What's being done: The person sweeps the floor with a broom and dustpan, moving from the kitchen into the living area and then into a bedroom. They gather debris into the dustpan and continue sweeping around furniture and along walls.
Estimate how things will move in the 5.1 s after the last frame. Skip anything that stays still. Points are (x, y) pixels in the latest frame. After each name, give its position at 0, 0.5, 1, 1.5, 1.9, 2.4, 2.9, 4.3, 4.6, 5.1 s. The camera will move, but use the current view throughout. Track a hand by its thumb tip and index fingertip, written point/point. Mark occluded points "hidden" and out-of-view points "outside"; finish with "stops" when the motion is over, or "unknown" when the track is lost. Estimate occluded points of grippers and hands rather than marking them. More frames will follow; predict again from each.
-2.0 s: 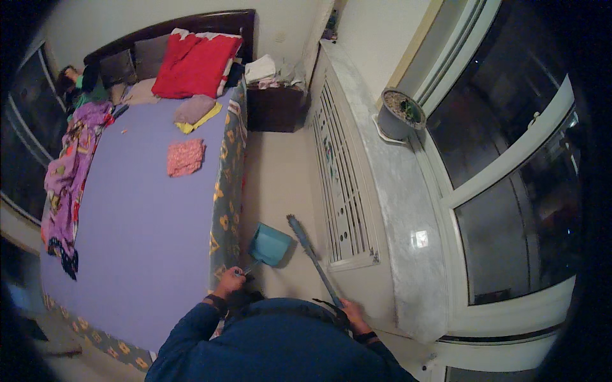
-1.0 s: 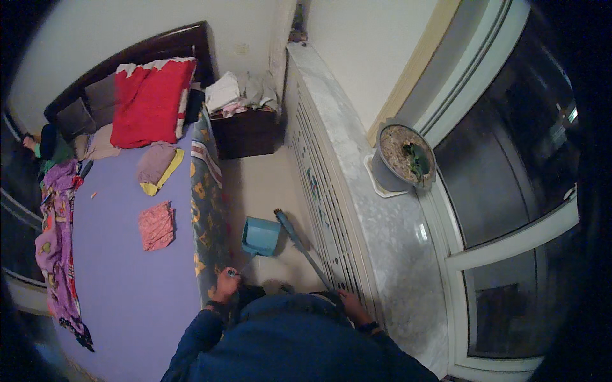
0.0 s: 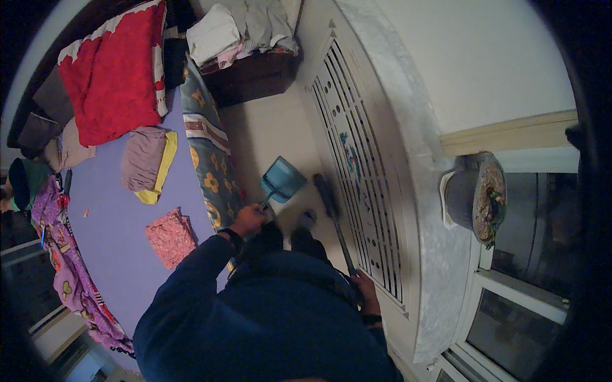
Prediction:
blue long-handled broom: (337, 224) (328, 183) (306, 97) (272, 118) (249, 111) (292, 98) (295, 99) (287, 158) (300, 148) (312, 189)
teal long-handled dustpan: (281, 182) (273, 170) (264, 154) (242, 145) (244, 142) (248, 135) (246, 134) (251, 149) (264, 153) (275, 161)
left hand: (263, 217)/(262, 214) (250, 214)/(247, 213) (243, 212)/(241, 208) (231, 199)/(230, 195) (232, 200)/(231, 196) (235, 185)/(233, 182) (238, 180)/(232, 177) (245, 175)/(244, 174) (247, 182)/(245, 180) (245, 183)/(239, 178)
right hand: (352, 277)/(351, 272) (353, 227)/(351, 229) (311, 106)/(312, 108) (297, 145)/(295, 141) (280, 140)/(275, 135) (322, 137)/(317, 126) (329, 136)/(324, 127) (319, 193)/(315, 181) (333, 197)/(326, 181) (338, 260)/(336, 244)

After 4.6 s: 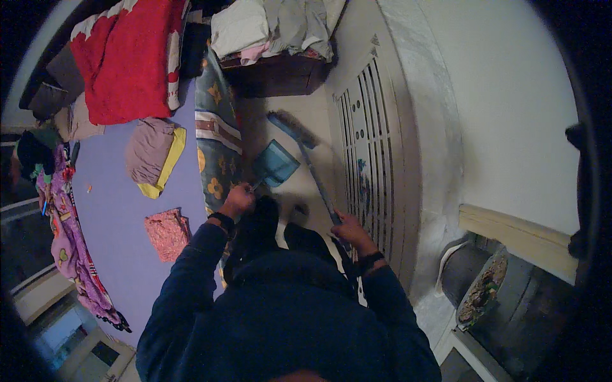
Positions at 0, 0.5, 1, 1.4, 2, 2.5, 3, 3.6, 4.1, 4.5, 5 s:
blue long-handled broom: (312, 172) (315, 217) (299, 319) (294, 344) (292, 309) (298, 316) (293, 337) (289, 381) outside outside outside
teal long-handled dustpan: (274, 165) (284, 178) (312, 217) (317, 269) (321, 284) (322, 281) (320, 296) (315, 360) outside outside outside
left hand: (252, 194)/(250, 190) (249, 196)/(244, 188) (262, 191)/(266, 187) (283, 234)/(287, 233) (304, 255)/(305, 252) (308, 250)/(309, 245) (315, 261)/(317, 258) (329, 331)/(330, 331) (332, 365)/(333, 364) (336, 369)/(337, 368) (333, 376)/(334, 375)
right hand: (334, 231)/(332, 211) (325, 292)/(326, 275) (258, 350)/(267, 345) (264, 347)/(266, 346) (252, 323)/(257, 320) (261, 317)/(266, 315) (243, 335)/(252, 332) (264, 374)/(268, 372) outside outside outside

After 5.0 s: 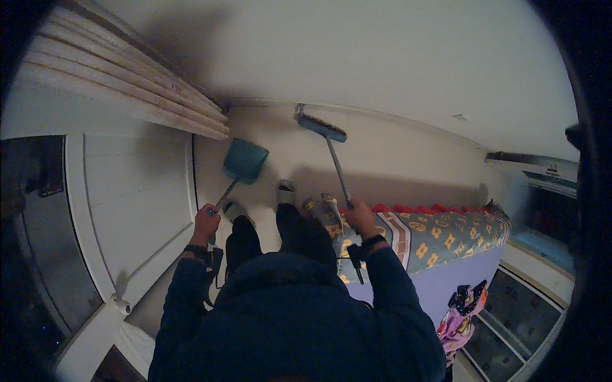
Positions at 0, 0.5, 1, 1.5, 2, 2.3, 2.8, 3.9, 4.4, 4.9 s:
blue long-handled broom: (336, 162) (298, 168) (275, 145) (267, 182) (323, 196) (341, 195) (338, 193) (325, 186) (319, 183) (317, 183)
teal long-handled dustpan: (245, 162) (247, 162) (242, 157) (242, 156) (257, 166) (255, 162) (245, 165) (246, 171) stops
left hand: (217, 216)/(216, 213) (217, 199)/(215, 196) (212, 191)/(211, 190) (209, 192)/(207, 189) (198, 210)/(198, 204) (203, 206)/(205, 199) (217, 210)/(215, 203) unknown
right hand: (348, 212)/(350, 204) (314, 225)/(319, 216) (295, 195)/(302, 189) (310, 244)/(307, 231) (330, 255)/(330, 241) (338, 246)/(338, 237) (355, 247)/(354, 247) (355, 233)/(355, 233) (372, 230)/(372, 229) (390, 190)/(389, 189)

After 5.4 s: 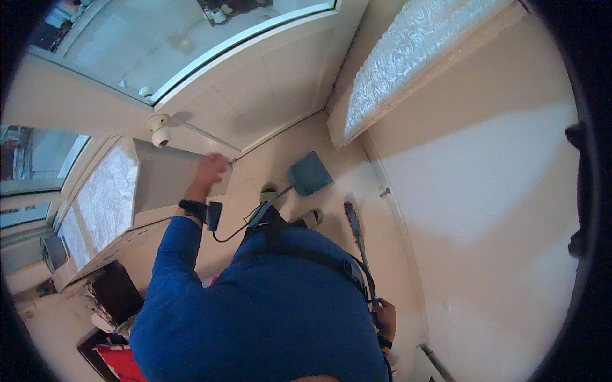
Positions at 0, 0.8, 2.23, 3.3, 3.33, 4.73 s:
blue long-handled broom: (363, 256) (366, 226) (263, 210) (203, 204) (205, 204) (195, 240)
teal long-handled dustpan: (308, 176) (293, 177) (247, 203) (244, 209) (244, 208) (230, 225)
left hand: (227, 161)/(224, 160) (257, 210)/(255, 210) (219, 238)/(223, 244) (225, 254)/(214, 252) (231, 255)/(219, 252) (220, 266)/(220, 264)
right hand: (376, 308)/(373, 302) (381, 285)/(383, 272) (297, 232)/(296, 225) (210, 197)/(217, 200) (211, 195)/(218, 199) (211, 223)/(214, 227)

